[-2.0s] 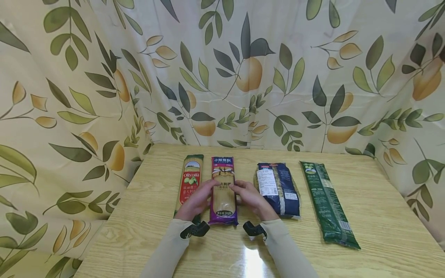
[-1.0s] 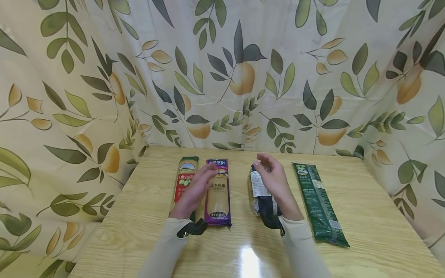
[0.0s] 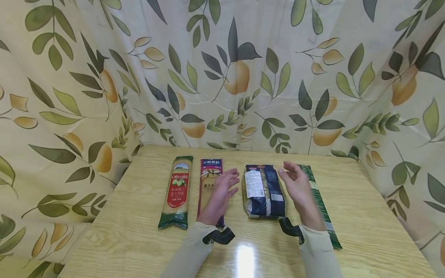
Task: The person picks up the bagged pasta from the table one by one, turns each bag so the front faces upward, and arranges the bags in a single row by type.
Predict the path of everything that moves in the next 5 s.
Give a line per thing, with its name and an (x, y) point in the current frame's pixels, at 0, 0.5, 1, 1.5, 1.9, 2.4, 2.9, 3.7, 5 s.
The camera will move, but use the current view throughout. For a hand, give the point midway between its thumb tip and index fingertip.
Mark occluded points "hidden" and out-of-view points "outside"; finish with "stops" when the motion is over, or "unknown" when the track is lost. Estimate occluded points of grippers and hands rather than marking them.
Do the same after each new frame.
blue and clear Agnesi pasta bag: (264, 191) (264, 191) (263, 191) (263, 190) (261, 190) (257, 189) (255, 189) (253, 187) (257, 185)
left hand: (245, 173) (250, 182) (254, 186) (259, 189) (257, 188) (255, 186) (253, 185) (252, 183) (250, 181)
right hand: (289, 166) (289, 171) (285, 177) (283, 178) (282, 177) (280, 178) (280, 178) (277, 178) (282, 177)

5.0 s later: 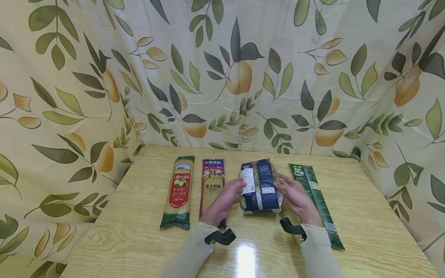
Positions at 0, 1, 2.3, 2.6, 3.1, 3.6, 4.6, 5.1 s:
left hand: (252, 181) (259, 186) (260, 185) (260, 185) (261, 186) (261, 186) (259, 186) (257, 185)
right hand: (284, 177) (292, 174) (286, 171) (283, 171) (279, 172) (276, 172) (269, 173) (267, 174)

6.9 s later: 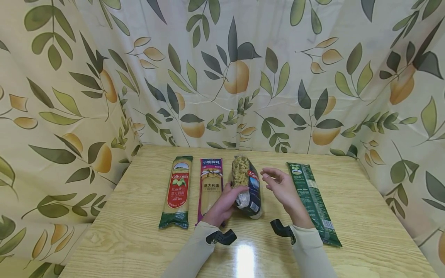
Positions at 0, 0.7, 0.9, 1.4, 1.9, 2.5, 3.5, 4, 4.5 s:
right hand: (271, 172) (272, 175) (271, 177) (269, 180) (268, 182) (267, 181) (270, 180) stops

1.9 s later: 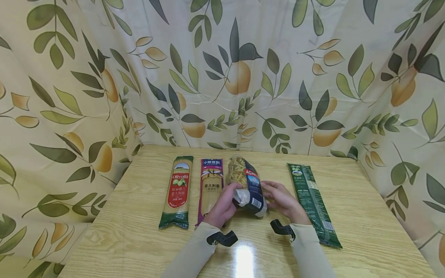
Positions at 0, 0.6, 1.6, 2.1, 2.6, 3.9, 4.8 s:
left hand: (252, 185) (251, 184) (251, 185) (248, 185) (248, 185) (241, 181) (244, 172)
right hand: (268, 183) (268, 182) (271, 181) (272, 182) (272, 183) (273, 183) (292, 169)

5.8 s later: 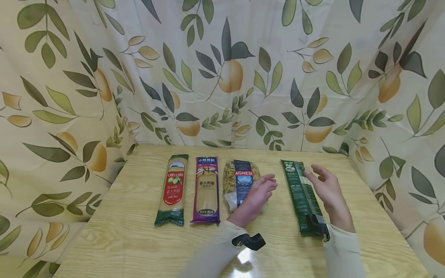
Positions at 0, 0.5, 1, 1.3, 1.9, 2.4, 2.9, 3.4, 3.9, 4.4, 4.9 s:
dark green spaghetti bag: (302, 197) (302, 197) (302, 197) (300, 194) (296, 194) (295, 194) (292, 194) (290, 194) (287, 194) (285, 192) (284, 191)
left hand: (283, 179) (290, 191) (295, 201) (298, 203) (297, 202) (295, 200) (294, 199) (296, 199) (293, 198) (289, 193) (292, 194)
right hand: (317, 167) (320, 174) (322, 178) (321, 178) (315, 177) (313, 177) (310, 179) (308, 178) (305, 178) (303, 178) (301, 177)

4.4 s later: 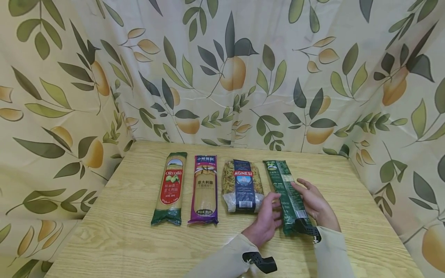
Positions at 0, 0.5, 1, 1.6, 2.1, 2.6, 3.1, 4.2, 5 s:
left hand: (289, 195) (292, 196) (292, 196) (294, 197) (296, 199) (296, 198) (296, 200) stops
right hand: (303, 180) (301, 179) (302, 179) (306, 185) (314, 185) (318, 185) (314, 186) (297, 190) (293, 190)

